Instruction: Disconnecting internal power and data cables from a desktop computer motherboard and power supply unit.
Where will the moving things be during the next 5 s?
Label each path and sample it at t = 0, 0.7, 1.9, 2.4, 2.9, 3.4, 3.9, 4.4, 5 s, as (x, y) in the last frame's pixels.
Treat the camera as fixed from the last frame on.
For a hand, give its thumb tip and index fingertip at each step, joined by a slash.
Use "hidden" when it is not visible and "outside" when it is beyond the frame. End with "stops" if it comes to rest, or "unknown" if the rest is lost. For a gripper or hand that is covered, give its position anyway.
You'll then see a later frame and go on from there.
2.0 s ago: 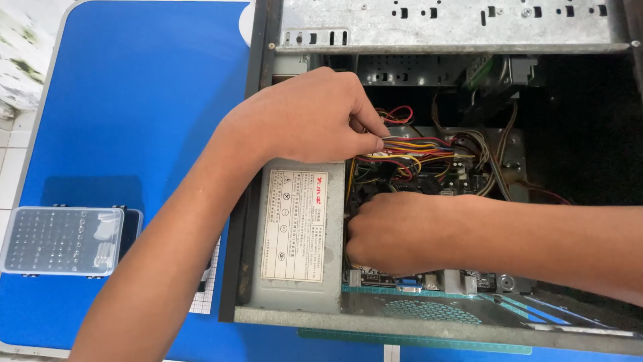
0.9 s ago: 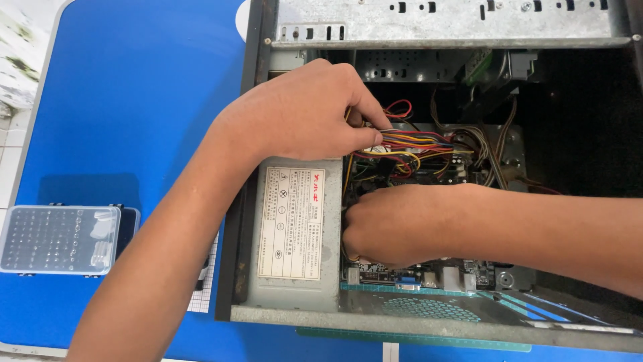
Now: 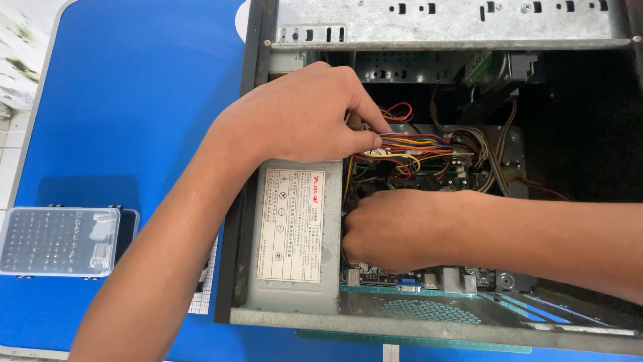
multicolored power cable bundle: (400, 143) (401, 146) (408, 132) (407, 133) (410, 130) (411, 128) (410, 127) (406, 130) (405, 131)
left hand: (372, 135)/(389, 144) (371, 136)/(388, 148) (375, 123)/(396, 131) (377, 123)/(397, 133) (377, 124)/(393, 127) (377, 122)/(394, 127) (376, 121)/(394, 128) (372, 124)/(394, 130) (371, 124)/(392, 130)

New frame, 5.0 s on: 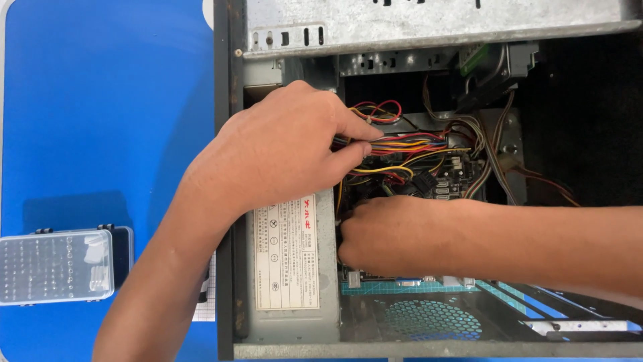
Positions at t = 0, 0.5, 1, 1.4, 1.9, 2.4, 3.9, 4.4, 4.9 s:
multicolored power cable bundle: (394, 144) (397, 136) (389, 130) (377, 129) (376, 128) (381, 128) (393, 103) (395, 89) (379, 80)
yellow-black CPU power cable with plug: (340, 201) (345, 254) (351, 232) (364, 258) (368, 259) (371, 263) (329, 147) (317, 138) (326, 147)
left hand: (357, 141)/(380, 140) (368, 128)/(375, 124) (385, 143)/(379, 127) (374, 138)/(374, 132) (372, 135)/(374, 129) (382, 135)/(374, 123) (330, 32)/(379, 29) (341, 35)/(384, 32) (338, 37)/(385, 32)
right hand: (378, 248)/(384, 259) (363, 264)/(386, 271) (379, 241)/(372, 265) (371, 254)/(376, 280) (374, 254)/(371, 283) (377, 260)/(367, 285) (380, 188)/(332, 158) (372, 166)/(337, 151) (378, 182)/(356, 167)

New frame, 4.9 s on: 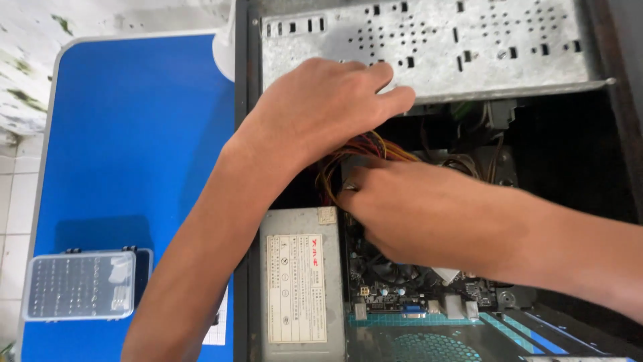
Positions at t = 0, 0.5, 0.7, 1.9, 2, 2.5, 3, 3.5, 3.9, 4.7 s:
yellow-black CPU power cable with plug: (331, 192) (368, 238) (373, 238) (366, 229) (366, 229) (364, 247) (374, 237) (400, 239) (381, 246) (392, 250)
left hand: (340, 99)/(379, 98) (345, 102)/(384, 92) (337, 104)/(377, 96) (335, 109)/(369, 102) (334, 109)/(369, 101) (329, 106)/(370, 99) (327, 116)/(367, 100) (341, 120)/(365, 103) (321, 108)/(366, 98) (327, 110)/(363, 102)
right hand: (377, 223)/(357, 209) (392, 248)/(401, 257) (395, 245)/(401, 251) (380, 239)/(366, 255) (380, 239)/(366, 256) (369, 239)/(357, 256) (379, 222)/(401, 249) (397, 224)/(363, 196) (396, 243)/(372, 254) (398, 246)/(375, 273)

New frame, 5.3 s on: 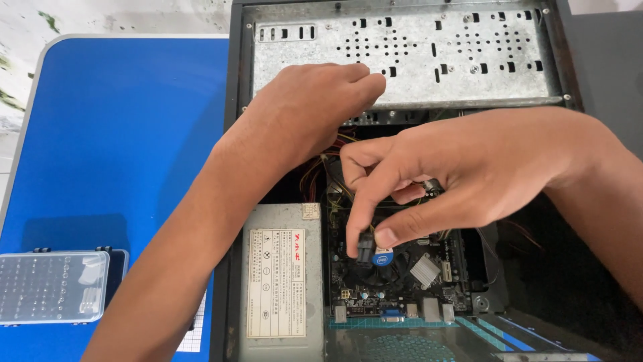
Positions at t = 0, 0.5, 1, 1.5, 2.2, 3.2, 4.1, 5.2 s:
yellow-black CPU power cable with plug: (366, 246) (362, 260) (346, 198) (343, 210) (335, 224) (336, 228) (340, 233) (340, 236)
right hand: (372, 244)/(357, 265) (382, 248)/(367, 262) (358, 257)/(367, 259) (379, 263)/(367, 280) (351, 286)/(366, 284) (358, 284)/(364, 294) (367, 287)/(366, 298) (373, 295)/(362, 298)

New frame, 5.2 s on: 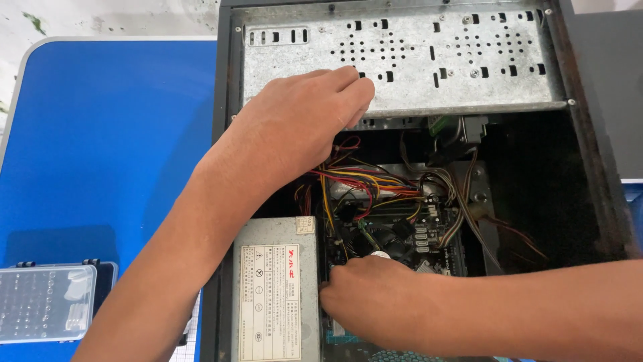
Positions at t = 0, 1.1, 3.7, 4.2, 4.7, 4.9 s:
right hand: (371, 308)/(359, 311) (364, 303)/(356, 310) (353, 316)/(360, 319) (354, 315)/(359, 318) (360, 313)/(360, 326) (356, 315)/(359, 326)

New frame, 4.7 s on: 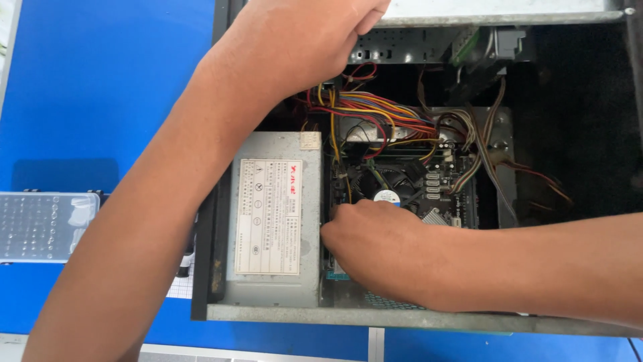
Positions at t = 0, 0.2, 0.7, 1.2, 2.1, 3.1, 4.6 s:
yellow-black CPU power cable with plug: (341, 185) (339, 186) (339, 177) (343, 174) (343, 182) (338, 189) (372, 228)
left hand: (320, 24)/(344, 29) (318, 24)/(340, 30) (338, 29)/(351, 29) (348, 24)/(345, 31) (280, 76)/(284, 83) (325, 11)/(345, 23) outside/(357, 11)
right hand: (364, 247)/(363, 260) (360, 249)/(362, 260) (349, 237)/(353, 239) (359, 243)/(364, 244) (364, 226)/(367, 232) (371, 238)/(377, 244) (388, 236)/(384, 236)

